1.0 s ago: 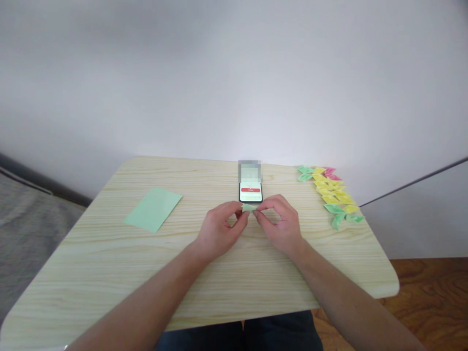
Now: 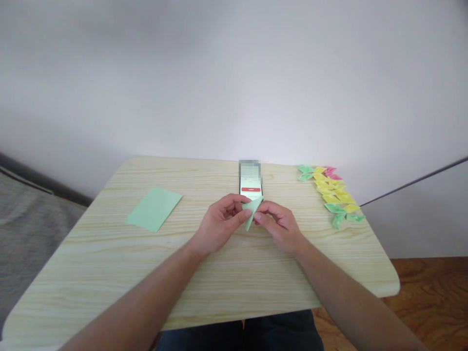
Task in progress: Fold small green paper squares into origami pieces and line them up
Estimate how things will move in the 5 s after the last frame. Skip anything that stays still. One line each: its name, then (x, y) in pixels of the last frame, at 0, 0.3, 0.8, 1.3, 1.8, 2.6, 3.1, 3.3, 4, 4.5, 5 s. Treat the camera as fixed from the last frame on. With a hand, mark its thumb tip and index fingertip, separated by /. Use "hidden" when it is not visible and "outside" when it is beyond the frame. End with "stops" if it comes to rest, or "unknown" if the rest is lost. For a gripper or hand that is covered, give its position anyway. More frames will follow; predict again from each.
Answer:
folded green origami paper: (252, 210) (252, 210) (253, 210) (253, 210) (254, 209) (262, 218) (258, 218) (254, 217) (250, 214) (249, 219) (255, 209)
left hand: (251, 213)/(249, 202) (252, 213)/(250, 204) (251, 214)/(250, 203) (252, 213)/(250, 204) (252, 213)/(250, 203) (256, 221)/(259, 209) (252, 215)/(256, 208) (248, 210)/(251, 208) (246, 207)/(246, 209) (249, 209)/(249, 209) (252, 217)/(256, 212)
right hand: (256, 216)/(254, 220) (257, 216)/(254, 219) (257, 216)/(252, 218) (257, 216)/(252, 219) (257, 213)/(255, 217) (253, 218)/(257, 210) (255, 215)/(257, 213) (256, 213)/(252, 207) (258, 212)/(255, 213) (253, 217)/(252, 216) (258, 208)/(260, 211)

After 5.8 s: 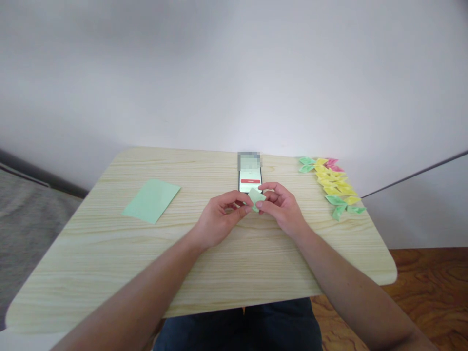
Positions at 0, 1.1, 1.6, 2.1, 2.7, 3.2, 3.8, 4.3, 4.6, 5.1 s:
folded green origami paper: (256, 198) (252, 200) (251, 208) (254, 212) (253, 204) (252, 208) (251, 210) (251, 202) (253, 206) (251, 200)
left hand: (253, 209)/(253, 207) (246, 197)/(246, 196) (251, 201)/(249, 203) (252, 205)/(251, 207) (249, 203)/(247, 203) (250, 204)/(247, 204) (249, 205)/(245, 209) (252, 206)/(246, 214) (254, 209)/(245, 218) (245, 198)/(242, 201)
right hand: (257, 205)/(260, 190) (255, 206)/(255, 198) (255, 203)/(259, 208) (255, 206)/(258, 208) (260, 204)/(260, 193) (258, 203)/(259, 204) (257, 206)/(260, 211) (258, 201)/(260, 206) (256, 205)/(259, 212) (256, 202)/(258, 210)

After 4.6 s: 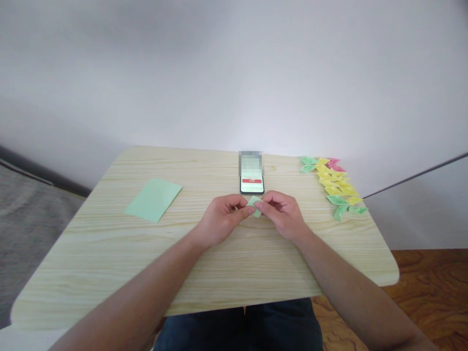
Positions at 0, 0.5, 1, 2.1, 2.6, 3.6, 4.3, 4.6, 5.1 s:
folded green origami paper: (255, 206) (252, 200) (253, 195) (253, 200) (253, 198) (252, 202) (260, 246) (255, 253) (253, 253)
left hand: (256, 208)/(247, 217) (247, 198)/(244, 200) (252, 203)/(248, 212) (247, 199)/(246, 205) (248, 199)/(246, 206) (253, 205)/(252, 199) (255, 242)/(260, 230) (247, 250)/(253, 244) (247, 264)/(254, 248)
right hand: (257, 204)/(261, 212) (258, 201)/(260, 210) (260, 200)/(259, 209) (259, 200)/(260, 208) (253, 210)/(256, 218) (250, 214)/(253, 221) (264, 242)/(264, 257) (262, 247)/(261, 245) (268, 252)/(259, 249)

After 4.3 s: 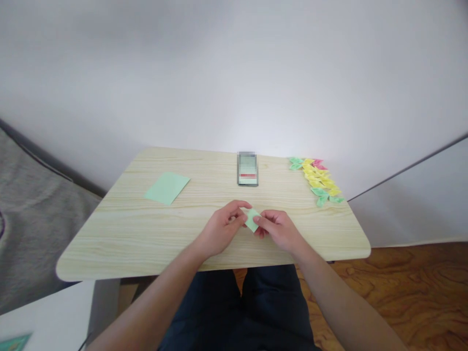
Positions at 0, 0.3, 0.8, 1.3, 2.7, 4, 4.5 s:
folded green origami paper: (252, 219) (249, 228) (247, 229) stops
left hand: (248, 215)/(252, 208) (242, 224)/(247, 221) (242, 237)/(248, 224) (241, 234)/(246, 231) (237, 241)/(247, 237) (239, 229)/(239, 230) (239, 227)/(237, 230)
right hand: (254, 216)/(255, 229) (254, 223)/(253, 223) (259, 228)/(252, 226) (255, 235)/(249, 231) (255, 239)/(247, 233) (252, 229)/(252, 229) (251, 227)/(255, 230)

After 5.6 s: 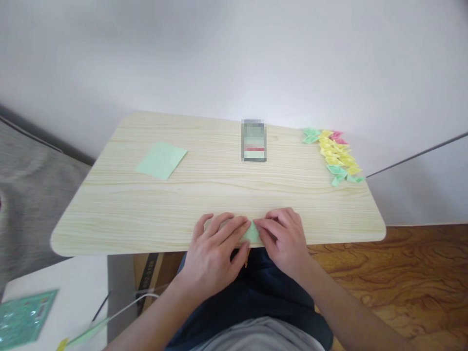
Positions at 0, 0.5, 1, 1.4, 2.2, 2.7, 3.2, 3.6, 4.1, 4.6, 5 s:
folded green origami paper: (252, 233) (253, 236) (256, 167) stops
left hand: (244, 241)/(254, 223) (241, 243)/(252, 234) (254, 171)/(251, 173) (255, 164)/(250, 165) (252, 164)/(253, 162) (247, 163)/(250, 162) (248, 164)/(246, 162) (244, 168)/(248, 169) (248, 173)/(248, 170) (252, 165)/(250, 169) (252, 170)/(253, 170)
right hand: (261, 227)/(254, 223) (263, 241)/(253, 235) (258, 171)/(259, 171) (256, 167)/(258, 167) (261, 165)/(262, 163) (261, 166)/(262, 164) (262, 166)/(262, 165) (262, 166)/(262, 166) (260, 166)/(261, 159) (259, 167)/(258, 161) (259, 167)/(257, 165)

